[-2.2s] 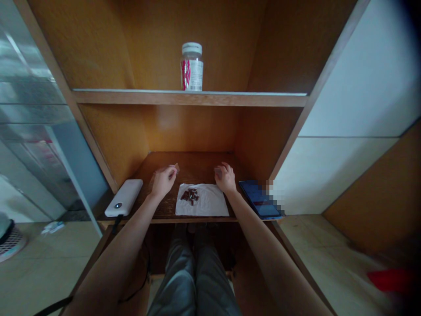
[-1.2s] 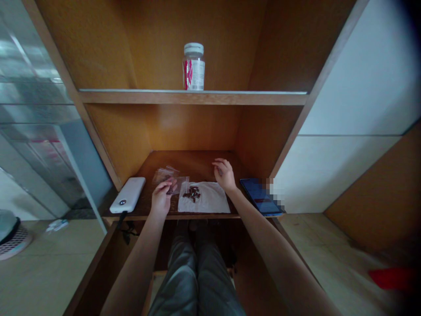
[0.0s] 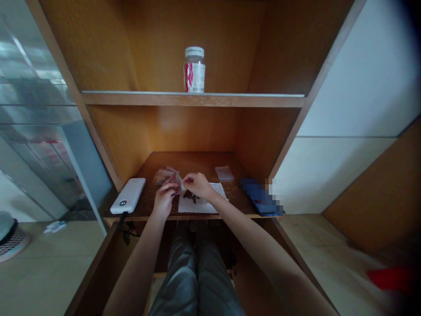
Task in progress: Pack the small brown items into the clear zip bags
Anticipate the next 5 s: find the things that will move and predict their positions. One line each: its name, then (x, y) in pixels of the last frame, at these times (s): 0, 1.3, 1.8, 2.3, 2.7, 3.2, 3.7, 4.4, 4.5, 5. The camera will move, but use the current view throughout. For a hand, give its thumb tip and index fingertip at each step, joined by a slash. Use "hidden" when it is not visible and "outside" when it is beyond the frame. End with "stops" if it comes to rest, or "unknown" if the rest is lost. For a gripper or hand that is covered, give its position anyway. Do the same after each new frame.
left hand: (177, 191)/(177, 188) (177, 186)/(178, 182) (176, 185)/(176, 183) (177, 186)/(178, 188) (173, 184)/(170, 182) (174, 186)/(169, 181) (176, 185)/(174, 181) (181, 190)/(179, 176) (181, 190)/(178, 175) (180, 189)/(175, 176)

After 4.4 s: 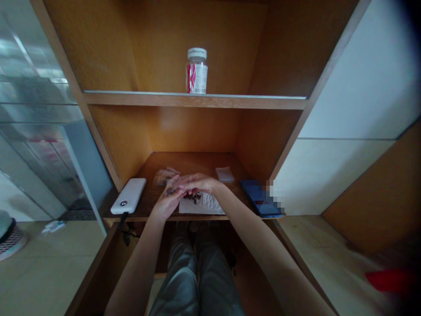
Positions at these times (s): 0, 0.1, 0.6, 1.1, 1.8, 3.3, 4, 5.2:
small clear zip bag: (176, 186) (176, 186) (174, 185) (175, 186) (178, 184) (194, 183) (196, 183) (186, 181)
left hand: (182, 191)/(180, 176) (182, 191)/(179, 175) (180, 189)/(176, 176) (181, 191)/(176, 175) (179, 189)/(177, 179) (198, 192)/(195, 178) (198, 191)/(196, 174) (182, 189)/(180, 178)
right hand: (181, 188)/(178, 189) (182, 188)/(178, 189) (182, 189)/(178, 190) (181, 189)/(174, 185) (201, 170)/(198, 171) (209, 174)/(198, 175) (207, 174)/(195, 175) (199, 178)/(196, 179)

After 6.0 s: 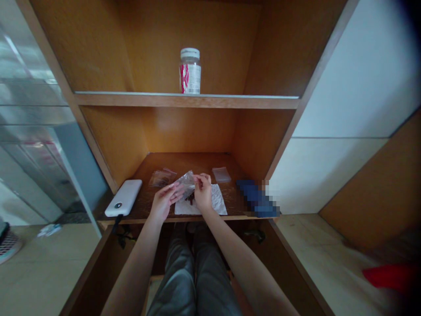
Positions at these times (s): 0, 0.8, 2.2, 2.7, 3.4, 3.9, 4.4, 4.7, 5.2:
small clear zip bag: (185, 183) (185, 178) (183, 192) (181, 195) stops
right hand: (198, 179)/(193, 177) (200, 177)/(194, 179) (190, 184)/(187, 187) (186, 185)/(184, 188) (186, 185)/(184, 187) (183, 189)/(182, 190) (183, 190)/(181, 190) (184, 188)/(181, 189) (185, 187)/(182, 188)

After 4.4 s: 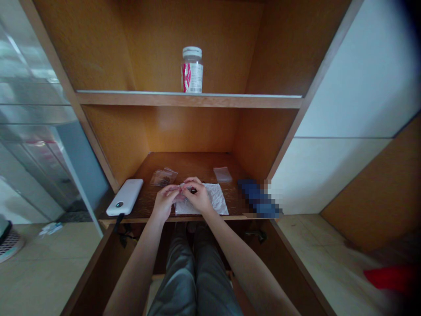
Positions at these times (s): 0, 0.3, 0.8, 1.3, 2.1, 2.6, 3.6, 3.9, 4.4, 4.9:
small clear zip bag: (181, 195) (181, 195) (181, 196) (182, 195) (183, 192) (181, 187) (219, 170) stops
right hand: (184, 189)/(182, 189) (185, 188)/(183, 189) (186, 186)/(184, 187) (188, 185)/(184, 187) (191, 182)/(186, 184) (192, 183)/(192, 183) (221, 171)/(223, 167) (223, 175)/(223, 171) (216, 174)/(221, 168) (217, 178)/(219, 169)

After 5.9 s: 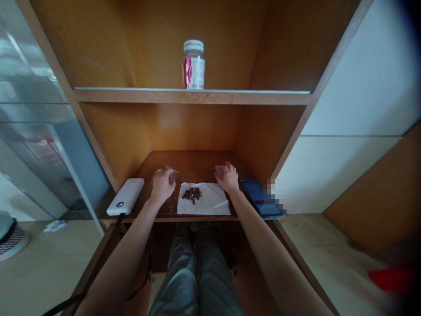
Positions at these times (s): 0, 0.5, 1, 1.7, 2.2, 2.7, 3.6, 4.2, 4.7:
small clear zip bag: (169, 174) (168, 172) (165, 158) (174, 183) (176, 185) (175, 186) stops
left hand: (174, 181)/(176, 175) (174, 181)/(175, 183) (151, 162)/(153, 162) (171, 190)/(167, 179) (172, 194)/(173, 186) (173, 193)/(175, 190) (179, 190)/(178, 190) stops
right hand: (217, 174)/(220, 166) (218, 174)/(219, 166) (218, 174)/(219, 166) (221, 171)/(219, 165) (199, 173)/(197, 167) (187, 183)/(184, 184) (182, 191)/(177, 193) (183, 190)/(180, 193) (186, 187)/(183, 186)

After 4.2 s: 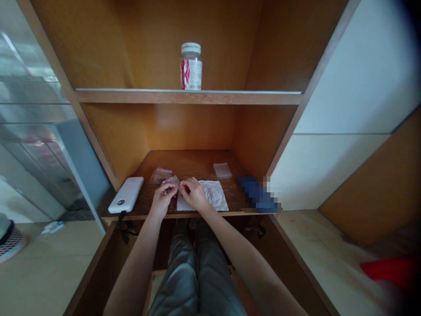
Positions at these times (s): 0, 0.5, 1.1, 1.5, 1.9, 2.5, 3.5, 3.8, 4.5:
small clear zip bag: (172, 183) (174, 184) (176, 184) (173, 179) (171, 180) (169, 185) (189, 181) (192, 180) (183, 182)
left hand: (179, 189)/(178, 188) (178, 188)/(178, 188) (173, 185)/(173, 182) (164, 183)/(161, 178) (178, 190)/(175, 177) (174, 188)/(174, 179) (193, 187)/(193, 180) (198, 187)/(199, 180) (185, 187)/(181, 178)
right hand: (182, 187)/(179, 190) (185, 185)/(183, 184) (183, 185)/(180, 180) (185, 181)/(184, 177) (183, 175)/(181, 180) (180, 181)/(178, 185) (208, 171)/(197, 170) (209, 171)/(195, 172) (197, 177)/(195, 179)

